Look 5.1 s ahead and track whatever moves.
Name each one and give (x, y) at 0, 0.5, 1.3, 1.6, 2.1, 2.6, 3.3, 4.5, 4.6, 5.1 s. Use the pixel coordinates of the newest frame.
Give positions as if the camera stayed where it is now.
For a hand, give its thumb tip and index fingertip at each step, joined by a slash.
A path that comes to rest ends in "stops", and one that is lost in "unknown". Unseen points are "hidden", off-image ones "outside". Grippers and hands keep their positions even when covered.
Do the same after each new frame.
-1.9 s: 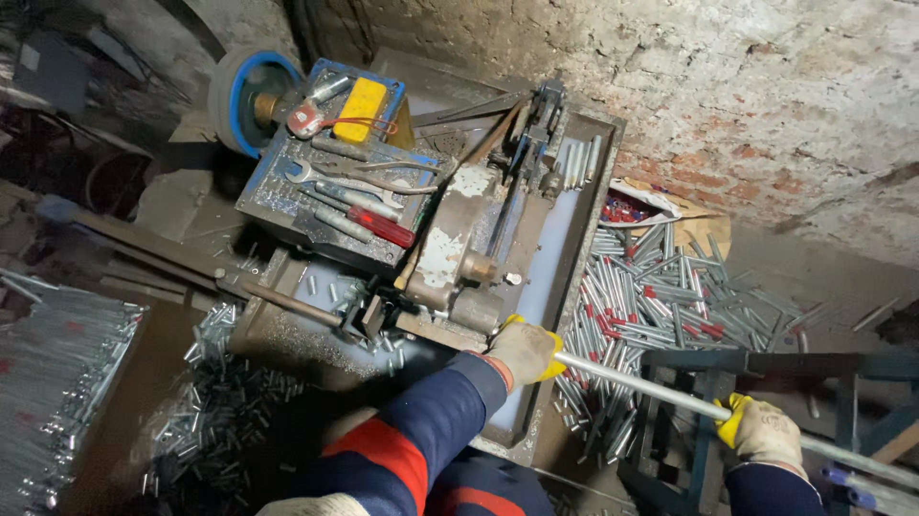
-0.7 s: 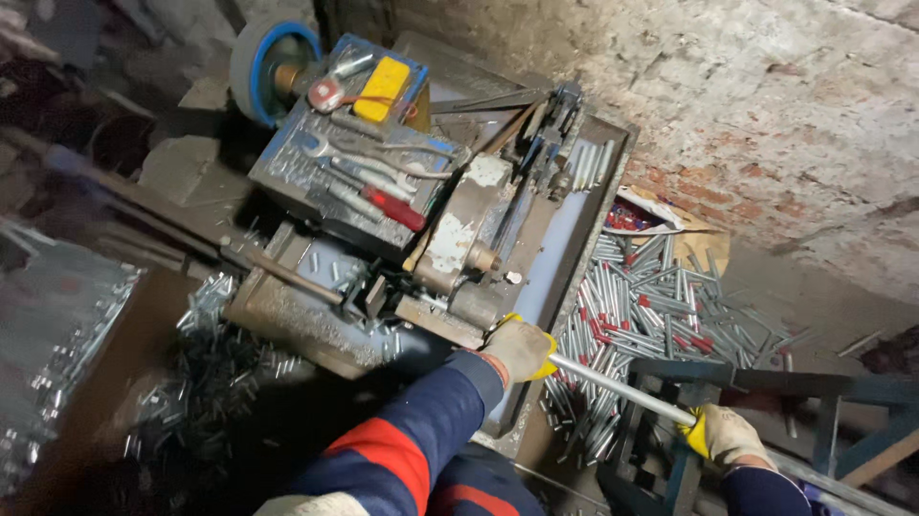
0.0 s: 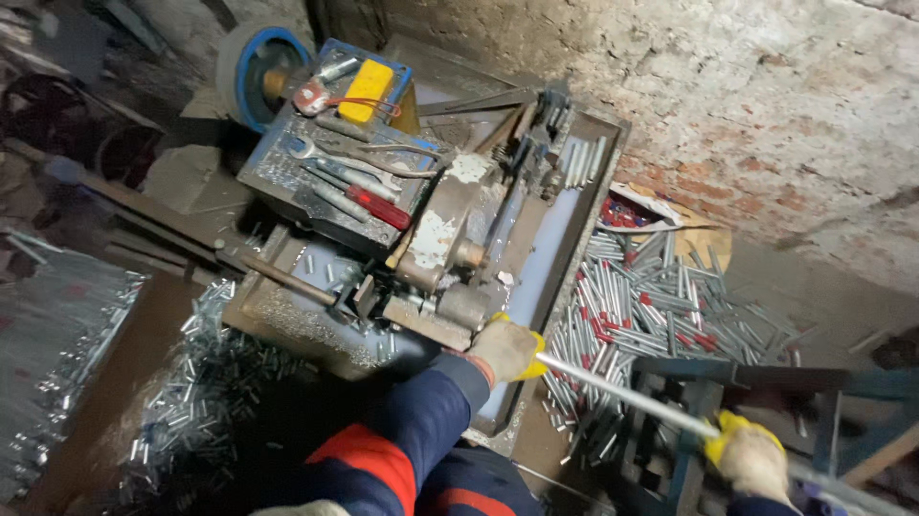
long silver metal rod: (661, 410) (654, 411) (647, 412) (652, 407) (642, 402) (652, 399) (657, 407) stops
right hand: (708, 441)/(714, 423) (696, 439)/(700, 436) (702, 447)/(701, 437) (696, 437)/(694, 425) (696, 438)/(705, 436) (669, 424)/(697, 409) (672, 423)/(691, 426) (710, 431)/(720, 438) (714, 450)/(710, 447) (694, 435)/(698, 432)

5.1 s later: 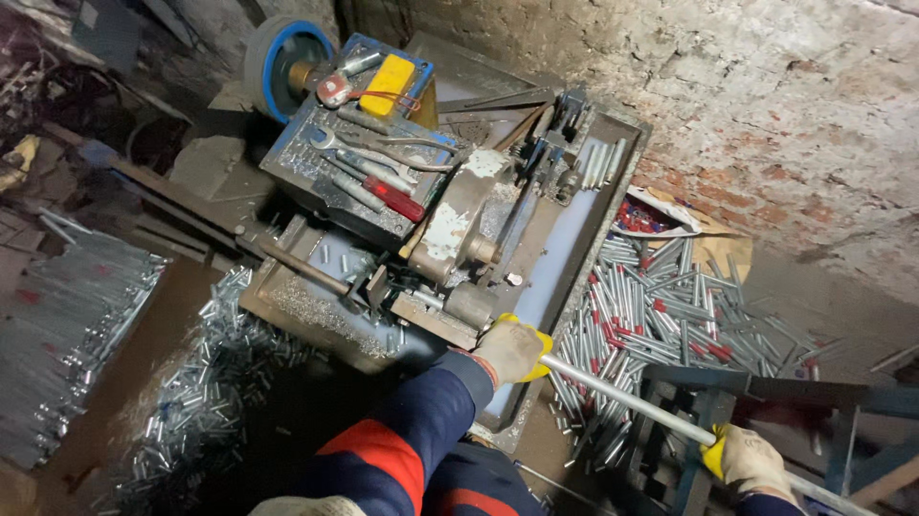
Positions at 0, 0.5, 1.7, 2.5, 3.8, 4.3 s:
right hand: (704, 447)/(709, 444) (698, 441)/(706, 440) (708, 447)/(713, 446) (669, 427)/(702, 423) (686, 432)/(710, 428) (719, 454)/(729, 445)

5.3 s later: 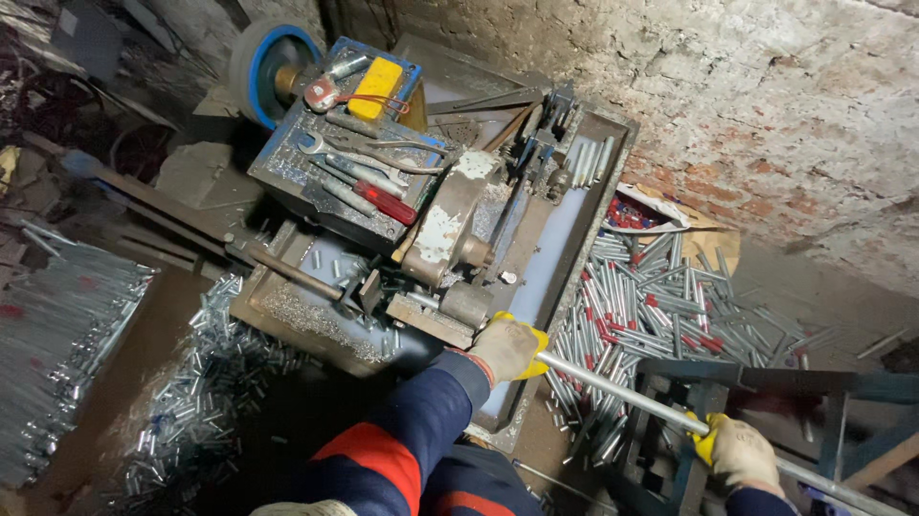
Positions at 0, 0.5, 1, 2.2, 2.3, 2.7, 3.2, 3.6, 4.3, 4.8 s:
right hand: (694, 436)/(704, 438) (690, 432)/(701, 435) (694, 437)/(708, 439) (660, 411)/(680, 432) (661, 430)/(668, 429) (690, 423)/(697, 427) (678, 422)/(700, 419) (720, 448)/(733, 425) (701, 440)/(703, 433) (695, 437)/(712, 440)

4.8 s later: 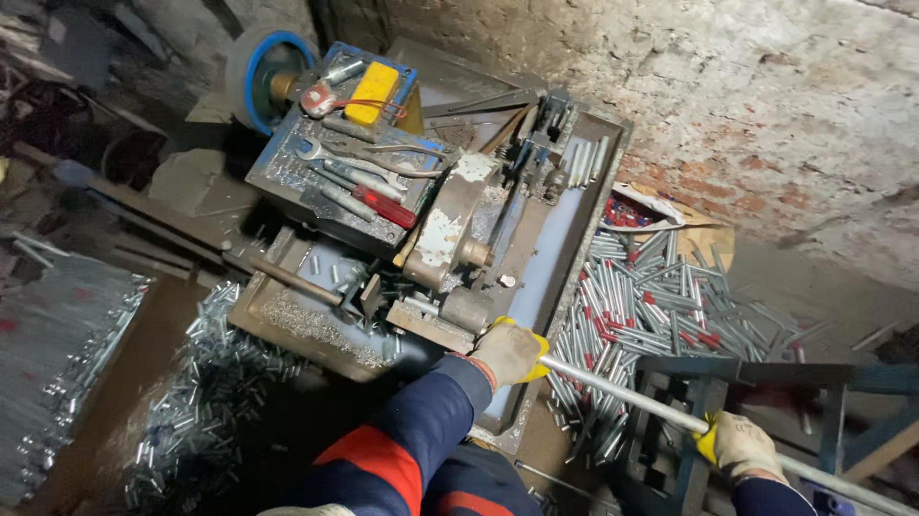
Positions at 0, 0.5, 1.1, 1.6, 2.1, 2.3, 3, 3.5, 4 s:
right hand: (694, 432)/(711, 433) (701, 429)/(708, 428) (675, 420)/(703, 407) (663, 431)/(687, 435) (683, 421)/(701, 423) (677, 419)/(705, 420) (725, 448)/(732, 430) (716, 420)/(726, 427) (709, 437)/(711, 435)

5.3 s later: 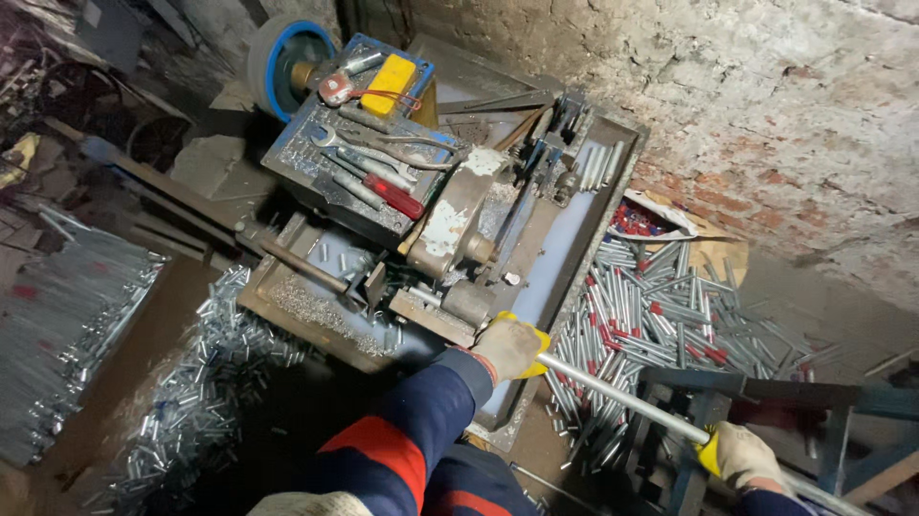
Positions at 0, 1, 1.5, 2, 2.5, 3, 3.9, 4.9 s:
long silver metal rod: (661, 416) (655, 414) (655, 411) (641, 401) (657, 403) (655, 416) (661, 401) (656, 412)
right hand: (698, 444)/(711, 447) (684, 428)/(695, 435) (668, 424)/(676, 418) (671, 422)/(686, 425) (643, 413)/(674, 403) (639, 424)/(663, 426) (664, 413)/(675, 402) (711, 456)/(717, 450)

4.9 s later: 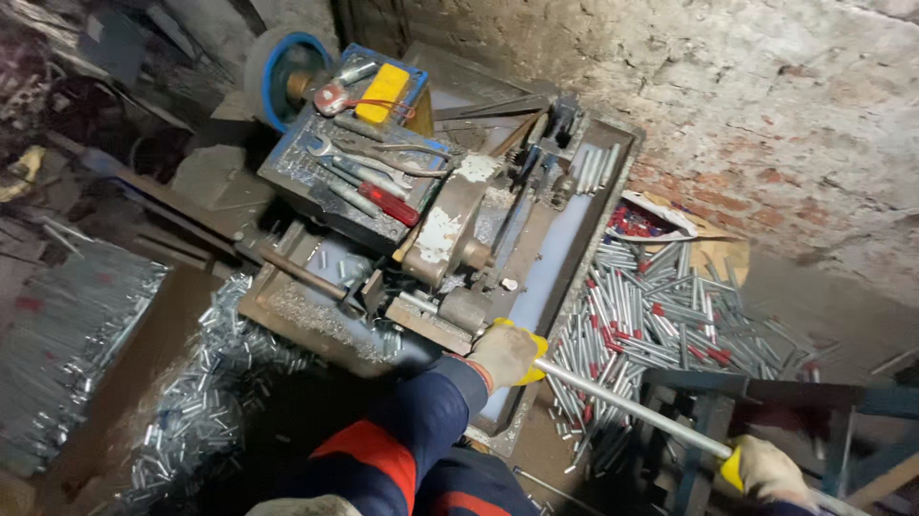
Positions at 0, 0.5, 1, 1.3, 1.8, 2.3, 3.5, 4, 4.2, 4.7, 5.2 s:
left hand: (539, 372)/(530, 362) (537, 366)/(532, 359) (538, 372)/(530, 361) (544, 374)/(532, 367) (553, 378)/(537, 367) (558, 370)/(540, 358) (555, 370)/(540, 359) (553, 365)/(538, 351) (546, 374)/(530, 362) stops
right hand: (718, 465)/(724, 459) (702, 444)/(712, 449) (697, 448)/(708, 447) (699, 453)/(711, 448) (705, 453)/(715, 451) (713, 454)/(719, 440) (681, 439)/(705, 440) (701, 431)/(714, 419) (718, 452)/(725, 448) (711, 440)/(725, 450) (689, 430)/(701, 445)

